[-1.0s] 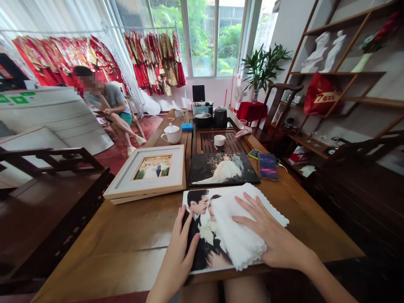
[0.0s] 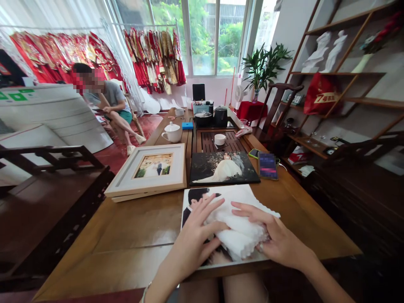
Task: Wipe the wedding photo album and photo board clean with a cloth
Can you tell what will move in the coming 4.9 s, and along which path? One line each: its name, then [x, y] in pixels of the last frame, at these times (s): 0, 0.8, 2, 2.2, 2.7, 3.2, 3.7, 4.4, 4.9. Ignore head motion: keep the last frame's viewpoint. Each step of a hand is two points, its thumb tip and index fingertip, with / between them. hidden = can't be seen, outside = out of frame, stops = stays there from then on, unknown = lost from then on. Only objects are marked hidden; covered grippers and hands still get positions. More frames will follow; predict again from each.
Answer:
white cloth: [241, 226] [244, 241] [248, 199] [253, 210] [248, 200] [251, 252] [241, 203] [246, 200] [246, 251]
left hand: [218, 233]/[229, 231] [224, 237]/[237, 237] [195, 225]/[200, 204] [197, 226]/[201, 205] [199, 228]/[201, 205] [200, 229]/[202, 205] unknown
right hand: [257, 235]/[240, 218] [255, 243]/[233, 224] [256, 219]/[232, 195] [263, 239]/[234, 209] [256, 221]/[231, 198] [271, 284]/[235, 261] [247, 225]/[223, 203] [255, 222]/[230, 197] [247, 278]/[225, 251]

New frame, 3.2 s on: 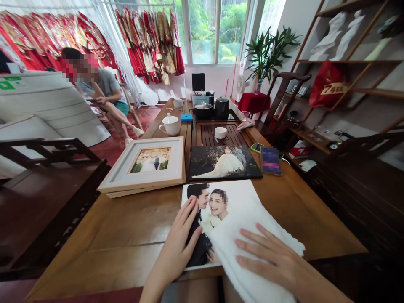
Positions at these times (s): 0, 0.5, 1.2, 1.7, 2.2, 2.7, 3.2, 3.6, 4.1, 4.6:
white cloth: [254, 252] [243, 201] [249, 198] [248, 252] [236, 194] [245, 235] [234, 218] [251, 223] [232, 214] [232, 197]
right hand: [275, 286]/[237, 263] [249, 224]/[224, 200] [257, 220]/[231, 194] [249, 278]/[226, 252] [240, 215]/[217, 193] [264, 264]/[223, 232] [245, 249]/[212, 222] [275, 250]/[235, 223] [237, 243]/[207, 214] [243, 215]/[215, 202]

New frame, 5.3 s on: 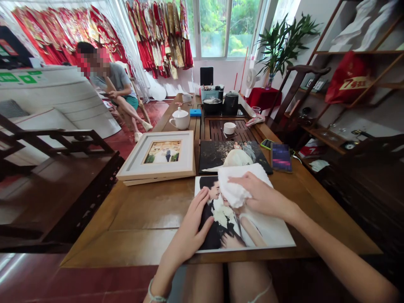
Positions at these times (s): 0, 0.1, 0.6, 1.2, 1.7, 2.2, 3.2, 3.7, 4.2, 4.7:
white cloth: [242, 184] [248, 196] [260, 222] [246, 255] [255, 185] [256, 234] [273, 227] [246, 220] [259, 198] [247, 248]
right hand: [247, 198]/[225, 182] [250, 218]/[226, 192] [269, 253]/[237, 220] [241, 280]/[226, 274] [260, 203]/[237, 183] [276, 263]/[241, 234] [282, 254]/[258, 230] [256, 249]/[224, 219] [257, 219]/[238, 193] [244, 277]/[227, 258]

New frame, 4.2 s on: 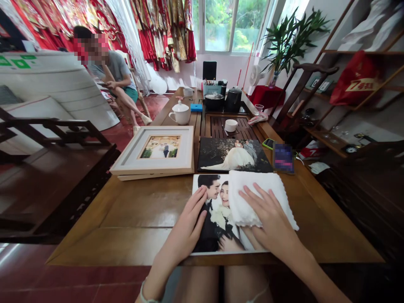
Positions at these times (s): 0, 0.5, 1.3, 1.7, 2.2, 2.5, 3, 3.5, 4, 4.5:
white cloth: [260, 199] [245, 252] [226, 179] [219, 175] [239, 231] [241, 231] [243, 212] [259, 205] [248, 244] [259, 197]
right hand: [257, 221]/[238, 193] [241, 283]/[224, 262] [238, 190]/[218, 184] [234, 188]/[210, 180] [239, 265]/[219, 231] [246, 262]/[222, 227] [239, 238]/[225, 206] [273, 229]/[247, 204] [259, 274]/[231, 251] [274, 220]/[248, 200]

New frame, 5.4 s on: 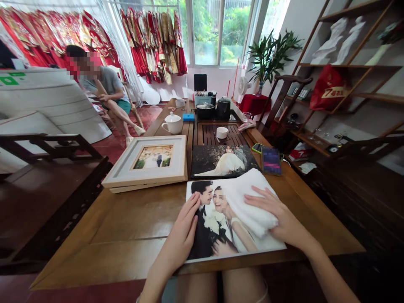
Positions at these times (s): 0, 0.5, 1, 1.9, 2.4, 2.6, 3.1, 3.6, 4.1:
white cloth: [252, 200] [240, 248] [235, 224] [235, 195] [243, 225] [246, 200] [244, 233] [248, 219] [245, 227]
right hand: [261, 219]/[243, 202] [250, 274]/[224, 253] [241, 250]/[220, 220] [236, 214]/[216, 191] [261, 254]/[223, 226] [248, 224]/[226, 200] [265, 263]/[227, 239] [257, 251]/[226, 222] [255, 253]/[228, 227]

